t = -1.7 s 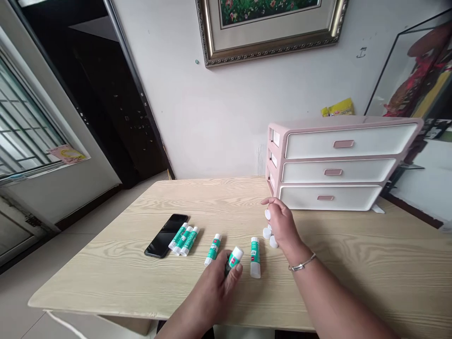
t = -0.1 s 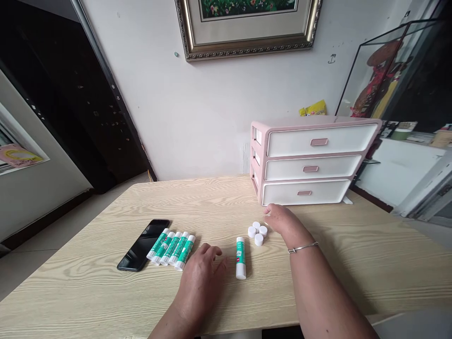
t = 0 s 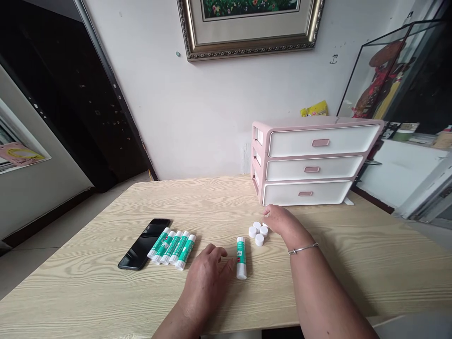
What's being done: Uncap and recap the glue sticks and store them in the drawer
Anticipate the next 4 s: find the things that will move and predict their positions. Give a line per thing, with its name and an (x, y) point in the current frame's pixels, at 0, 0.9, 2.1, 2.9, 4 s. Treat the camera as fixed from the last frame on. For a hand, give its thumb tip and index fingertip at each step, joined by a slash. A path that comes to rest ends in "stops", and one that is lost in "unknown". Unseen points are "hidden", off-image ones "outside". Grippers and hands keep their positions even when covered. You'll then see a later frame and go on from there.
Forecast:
green and white glue stick: (241, 257) (238, 249) (223, 250) (208, 254) (196, 252)
small white cap: (241, 239) (243, 239) hidden hidden (269, 229)
left hand: (229, 258)/(229, 259) (233, 256)/(233, 256) (235, 249)/(234, 249) (206, 258)/(207, 254) (195, 256)/(198, 251)
right hand: (266, 220)/(263, 217) (238, 216)/(236, 219) (225, 232)/(217, 233) (267, 207)/(270, 201) (267, 236)/(263, 221)

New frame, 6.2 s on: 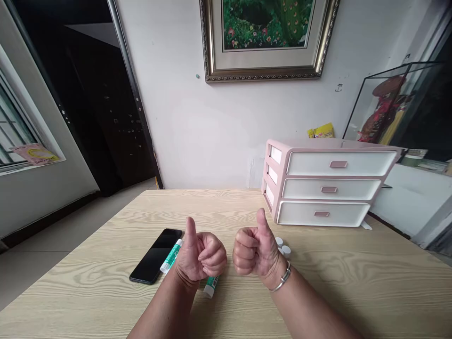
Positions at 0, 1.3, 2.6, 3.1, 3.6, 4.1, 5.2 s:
green and white glue stick: (212, 282) (212, 282) hidden hidden hidden hidden (218, 268)
left hand: (191, 216)/(199, 257) (191, 233)/(200, 281) (186, 232)/(199, 273) (188, 232)/(199, 272) (189, 232)/(200, 271) (187, 234)/(199, 273) (220, 269)/(215, 270)
right hand: (259, 208)/(256, 244) (255, 227)/(257, 271) (261, 224)/(257, 265) (262, 222)/(256, 260) (260, 222)/(256, 258) (263, 224)/(259, 259) (279, 238)/(281, 246)

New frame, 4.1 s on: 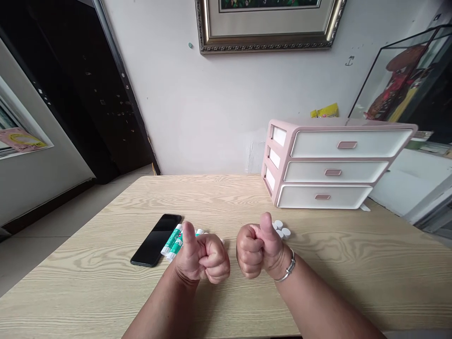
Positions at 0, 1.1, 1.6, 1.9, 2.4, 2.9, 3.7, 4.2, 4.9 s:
green and white glue stick: hidden (218, 250) (230, 245) (238, 237) (234, 233) (238, 238) (235, 239) (240, 236) (239, 238)
small white cap: hidden (277, 244) (273, 240) (273, 241) (274, 244) (252, 227) (255, 223) (251, 225) (245, 231)
left hand: (185, 220)/(200, 257) (221, 252)/(216, 252) (239, 248)/(233, 250) (242, 230)/(235, 228) (240, 239)/(232, 228) (246, 245)/(235, 235) (243, 235)/(242, 229) (245, 241)/(246, 234) (247, 242)/(249, 235)
right hand: (267, 208)/(261, 243) (281, 222)/(282, 229) (272, 244)/(270, 239) (271, 244)/(267, 237) (271, 244)/(269, 240) (250, 221)/(251, 224) (261, 217)/(253, 216) (256, 224)/(248, 217) (250, 234)/(242, 221)

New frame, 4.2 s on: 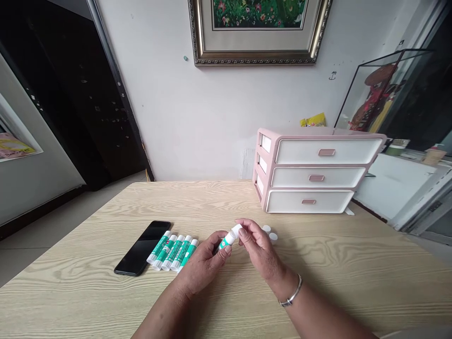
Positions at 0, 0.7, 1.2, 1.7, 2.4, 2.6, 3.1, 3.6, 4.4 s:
green and white glue stick: (227, 241) (225, 243) (223, 243) (209, 251) (207, 252) (213, 241) (221, 237) (234, 235) (231, 238)
small white cap: (237, 230) (230, 236) (228, 238) (214, 240) (211, 243) (217, 232) (227, 229) (239, 231) (240, 234)
small white cap: (254, 237) (254, 237) (254, 237) (254, 237) (254, 237) (254, 237) (254, 233) (246, 228) (243, 227)
left hand: (230, 247)/(232, 239) (232, 247)/(236, 240) (229, 244)/(230, 249) (216, 231)/(214, 259) (211, 233)/(210, 261) (220, 233)/(220, 248) (222, 242)/(222, 227) (226, 242)/(235, 232) (197, 255)/(191, 250)
right hand: (241, 229)/(235, 222) (236, 239)/(228, 227) (233, 244)/(225, 228) (245, 229)/(240, 224) (263, 214)/(258, 214) (257, 222)/(254, 220) (257, 235)/(248, 230) (246, 231)/(241, 223) (244, 228)/(241, 221)

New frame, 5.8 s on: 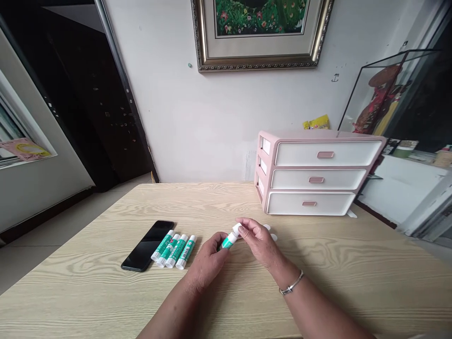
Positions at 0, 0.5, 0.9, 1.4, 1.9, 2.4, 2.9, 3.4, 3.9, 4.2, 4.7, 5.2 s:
green and white glue stick: (228, 241) (226, 242) (225, 244) (214, 250) (205, 252) (204, 253) (207, 234) (213, 239) (224, 250) stops
green and white glue stick: (186, 251) (186, 251) (186, 251) (186, 251) (186, 251) (186, 251) (186, 251) (186, 251) (191, 244) (193, 241) (207, 240) (222, 240)
small white cap: (237, 229) (234, 233) (231, 237) (220, 240) (216, 234) (212, 229) (209, 225) (217, 229) (227, 234) stops
small white cap: (260, 234) (260, 234) (260, 234) (260, 234) (260, 234) (260, 234) (260, 234) (259, 233) (258, 235) (252, 231) (240, 235) (238, 230)
left hand: (227, 252)/(231, 245) (230, 247)/(231, 246) (229, 250)/(232, 248) (218, 230)/(219, 255) (211, 232)/(211, 255) (210, 234)/(208, 257) (210, 231)/(209, 227) (216, 243)/(217, 229) (204, 239)/(204, 231) (192, 246)/(191, 245) (206, 240)/(206, 230) (222, 238)/(223, 229)
right hand: (239, 226)/(235, 220) (236, 231)/(233, 223) (231, 238)/(227, 228) (246, 226)/(243, 219) (260, 214)/(257, 215) (267, 211)/(263, 213) (259, 227)/(256, 222) (261, 234)/(255, 228) (261, 235)/(253, 228) (253, 230)/(245, 221) (241, 236)/(232, 228) (236, 229)/(234, 222)

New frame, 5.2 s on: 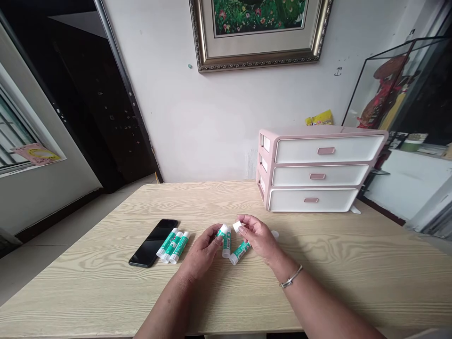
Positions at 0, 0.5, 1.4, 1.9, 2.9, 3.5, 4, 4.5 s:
green and white glue stick: (220, 234) (223, 238) (222, 240) (211, 239) (210, 237) (219, 241) (225, 243) (225, 246)
small white cap: (237, 226) (235, 226) (226, 235) (213, 233) (214, 229) (222, 233) (226, 233) (226, 232)
small white cap: (267, 238) (267, 238) (267, 238) hidden hidden (261, 228) (250, 228) (248, 220)
left hand: (224, 235)/(225, 227) (222, 246)/(227, 232) (225, 241)/(227, 250) (217, 230)/(212, 252) (214, 231)/(213, 240) (221, 241)/(220, 238) (227, 247)/(229, 240) (198, 236)/(199, 232)
right hand: (237, 226)/(236, 220) (237, 228)/(235, 219) (228, 238)/(224, 228) (237, 232)/(235, 221) (266, 220)/(263, 216) (261, 231)/(263, 228) (249, 231)/(252, 229) (248, 223)/(247, 219)

